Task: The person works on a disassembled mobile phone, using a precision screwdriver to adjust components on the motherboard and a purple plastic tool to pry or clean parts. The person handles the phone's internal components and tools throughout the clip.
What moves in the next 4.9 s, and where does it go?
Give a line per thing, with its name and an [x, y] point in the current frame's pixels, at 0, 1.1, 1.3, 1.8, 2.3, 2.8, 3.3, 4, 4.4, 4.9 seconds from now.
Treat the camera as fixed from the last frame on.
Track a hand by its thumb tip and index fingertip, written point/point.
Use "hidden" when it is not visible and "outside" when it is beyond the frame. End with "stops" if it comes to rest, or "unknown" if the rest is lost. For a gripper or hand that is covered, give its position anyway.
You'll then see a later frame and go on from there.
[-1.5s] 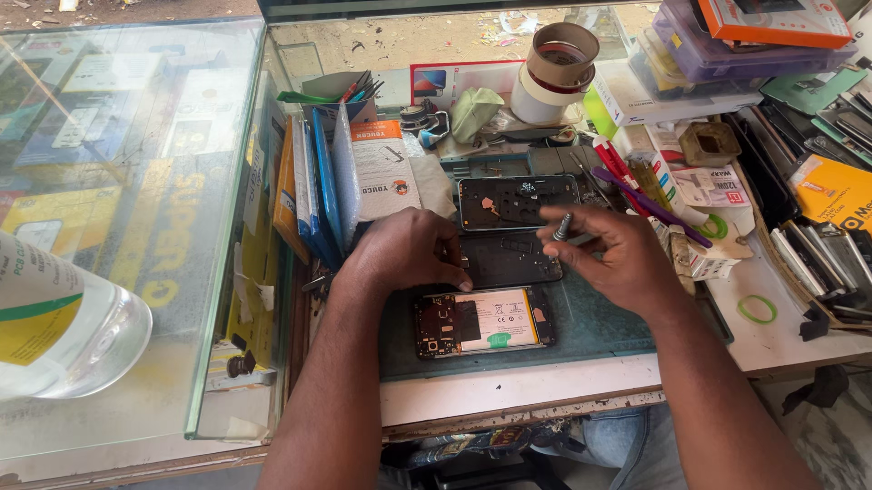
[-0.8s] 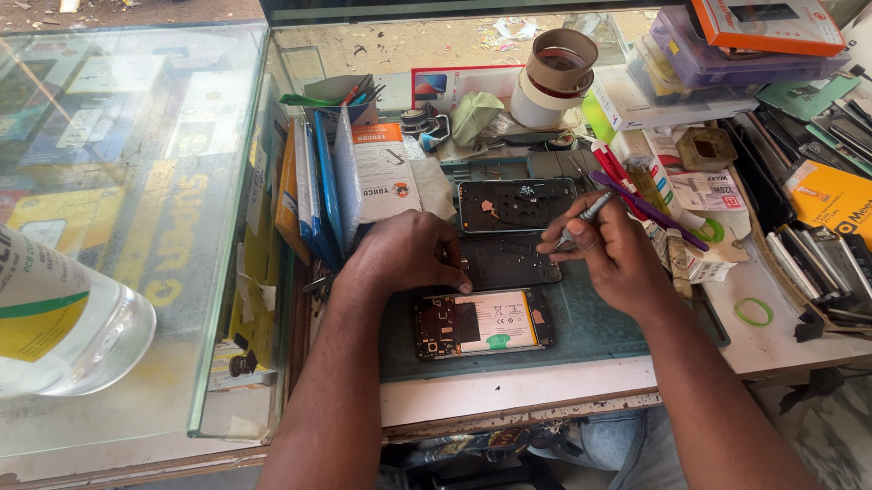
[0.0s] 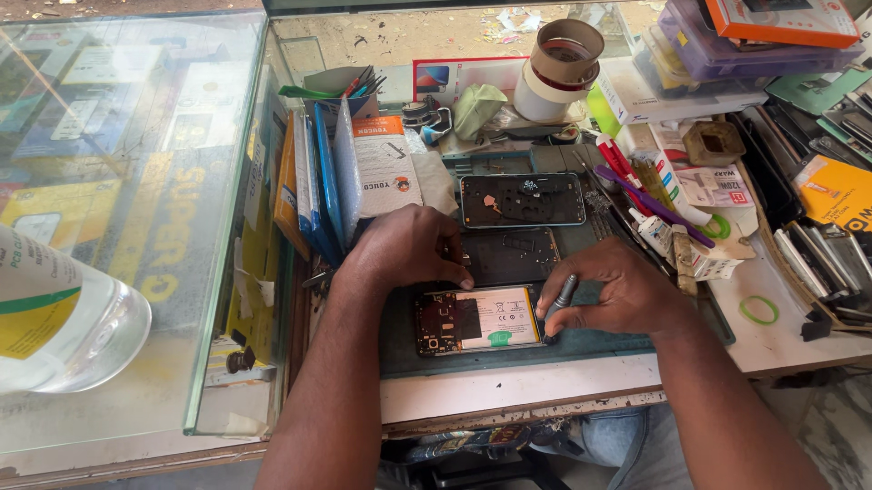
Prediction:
grey precision screwdriver: [563, 297] [564, 304] [562, 310] [558, 307] [548, 305] [563, 314] stops
left hand: [464, 291]/[449, 262] [466, 291]/[451, 262] [465, 291]/[450, 262] [465, 291]/[449, 260] [464, 291]/[449, 260] [466, 292]/[451, 261] [465, 292]/[451, 263] [478, 287]/[454, 259] [481, 280]/[457, 257] [480, 277]/[459, 254]
right hand: [551, 334]/[550, 308] [558, 336]/[553, 315] [561, 339]/[543, 323] [552, 342]/[540, 320] [550, 321]/[526, 299] [575, 307]/[563, 286] [579, 307]/[557, 280] [575, 314]/[555, 281] [568, 314]/[550, 284] [557, 311]/[551, 277]

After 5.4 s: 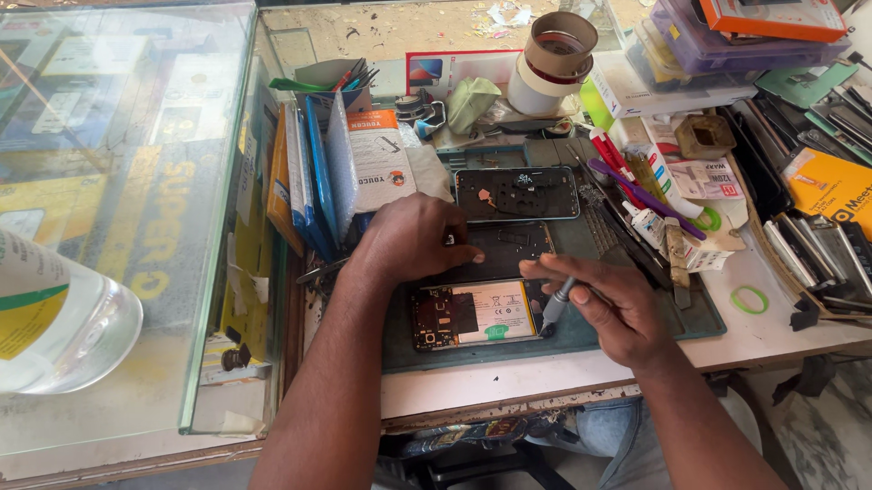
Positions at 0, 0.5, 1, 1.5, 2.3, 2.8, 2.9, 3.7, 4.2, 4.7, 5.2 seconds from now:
right hand: [573, 295]/[553, 258] [559, 296]/[551, 260] [575, 302]/[556, 268] [562, 320]/[558, 276] [560, 310]/[548, 264] [552, 309]/[548, 259] [562, 304]/[551, 256] [553, 311]/[551, 261] [566, 306]/[554, 253] [573, 292]/[575, 230] [559, 310]/[555, 249]

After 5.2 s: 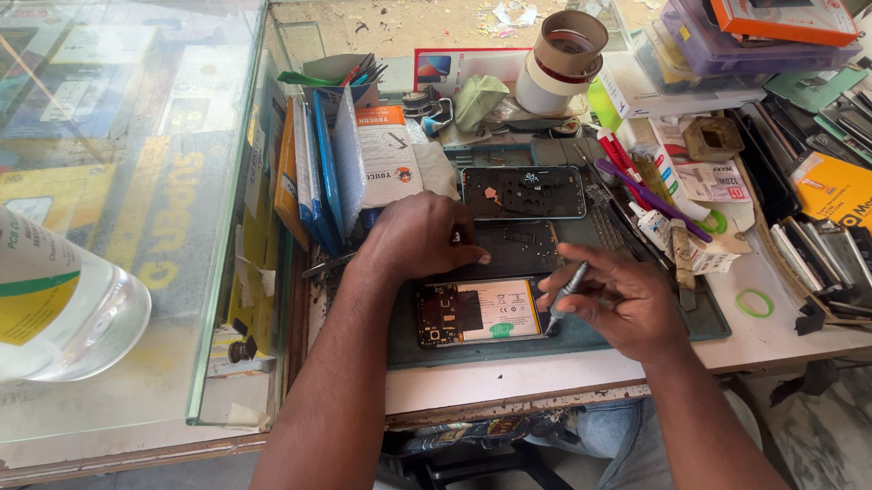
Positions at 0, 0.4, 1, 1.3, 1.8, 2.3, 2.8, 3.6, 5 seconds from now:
right hand: [565, 311]/[563, 250] [563, 310]/[560, 254] [559, 311]/[557, 254] [565, 323]/[560, 275] [565, 320]/[561, 267] [567, 325]/[562, 271] [568, 315]/[564, 261] stops

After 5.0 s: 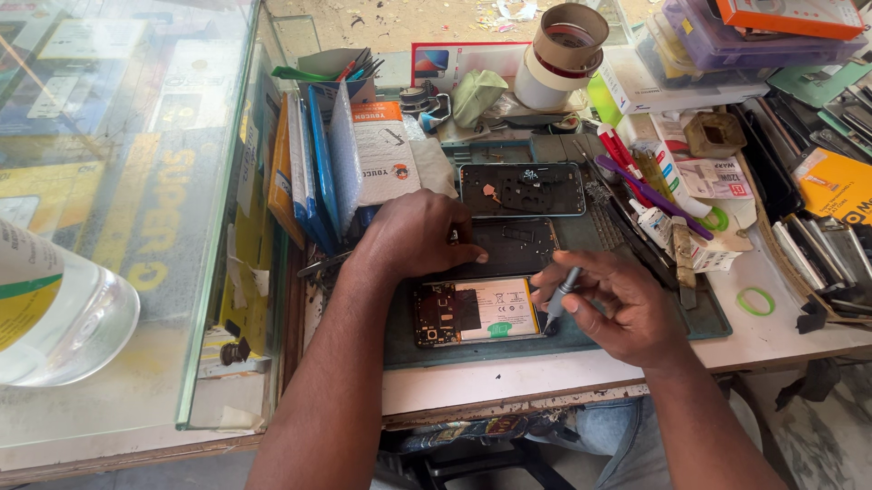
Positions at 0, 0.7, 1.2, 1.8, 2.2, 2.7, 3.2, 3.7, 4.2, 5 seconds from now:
grey precision screwdriver: [561, 295] [563, 297] [564, 304] [563, 305] [564, 311] [563, 302] [562, 304] [562, 297] [579, 273] [573, 194]
right hand: [568, 304]/[564, 253] [569, 307]/[563, 258] [568, 321]/[561, 277] [559, 324]/[560, 275] [572, 325]/[563, 285] [567, 315]/[561, 267] [563, 323]/[565, 271] [571, 310]/[564, 256] [583, 287]/[603, 214] [564, 203]/[572, 183]

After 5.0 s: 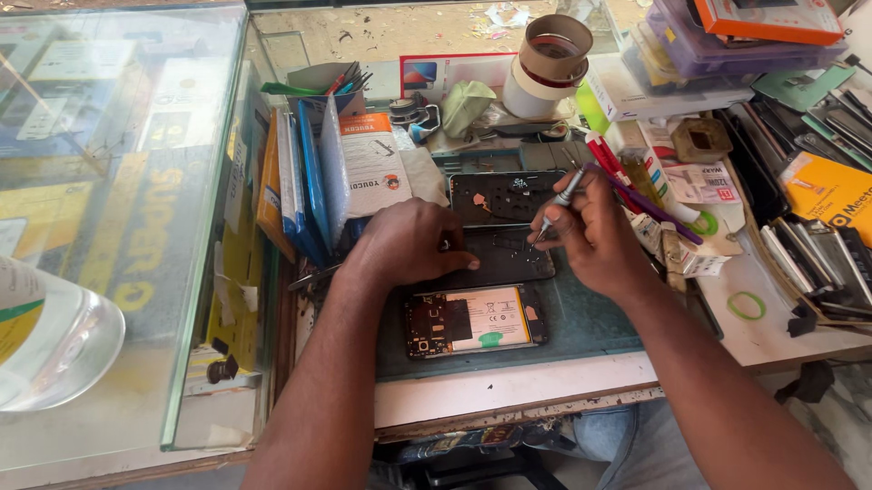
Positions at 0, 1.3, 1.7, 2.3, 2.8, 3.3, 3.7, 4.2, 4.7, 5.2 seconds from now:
grey precision screwdriver: [561, 201] [592, 297] [598, 298] [580, 328] [577, 329] [586, 325] [615, 306] [618, 302] [581, 253] [542, 222]
small black phone speaker module with silver patch: [533, 313] [533, 313] [533, 313] [533, 313] [531, 314] [529, 304] [568, 274] [563, 268] [529, 246] [492, 237]
left hand: [471, 271]/[449, 248] [484, 349]/[471, 287] [483, 336]/[475, 284] [480, 327]/[470, 285] [478, 329]/[469, 285] [480, 329]/[470, 284] [490, 302]/[469, 272] [471, 262]/[455, 246] [460, 239]/[445, 229] [457, 257]/[452, 226]
right hand: [552, 210]/[560, 191] [574, 310]/[587, 291] [578, 299]/[569, 294] [528, 364]/[547, 311] [532, 351]/[544, 310] [550, 328]/[559, 325] [579, 293]/[588, 305] [576, 289]/[588, 291] [548, 258]/[563, 249] [515, 236]/[519, 230]

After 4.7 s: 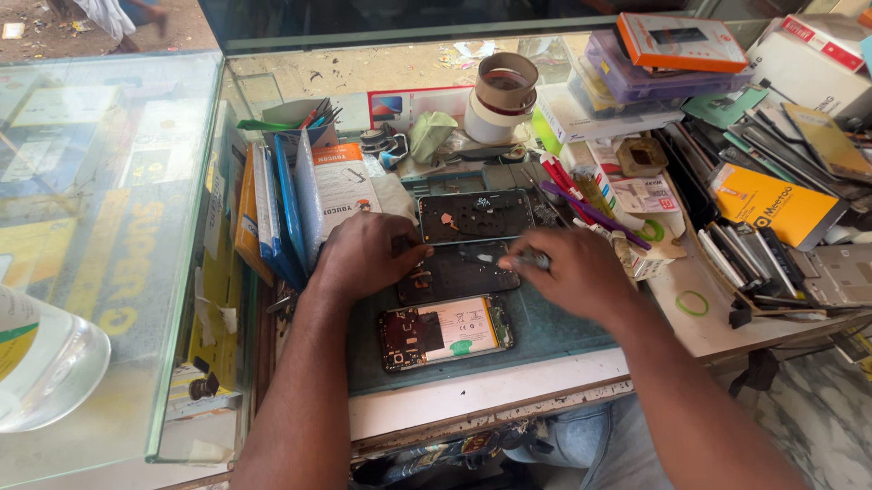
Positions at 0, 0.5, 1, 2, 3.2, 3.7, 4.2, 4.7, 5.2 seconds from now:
grey precision screwdriver: [533, 260] [498, 235] [491, 234] [509, 209] [556, 166] [530, 169] [508, 197] stops
small black phone speaker module with silver patch: [486, 257] [454, 252] [448, 247] [458, 218] [450, 217] [453, 202] stops
left hand: [423, 254]/[410, 246] [422, 271]/[416, 243] [423, 261]/[414, 246] [440, 260]/[431, 233] [451, 243]/[444, 230] [461, 225]/[460, 224] [453, 217]/[460, 219] stops
right hand: [504, 266]/[517, 258] [475, 249]/[478, 244] [468, 247]/[474, 239] [475, 226]/[471, 213] [541, 156]/[521, 167] [586, 154]/[534, 159] [483, 209]/[488, 190] stops

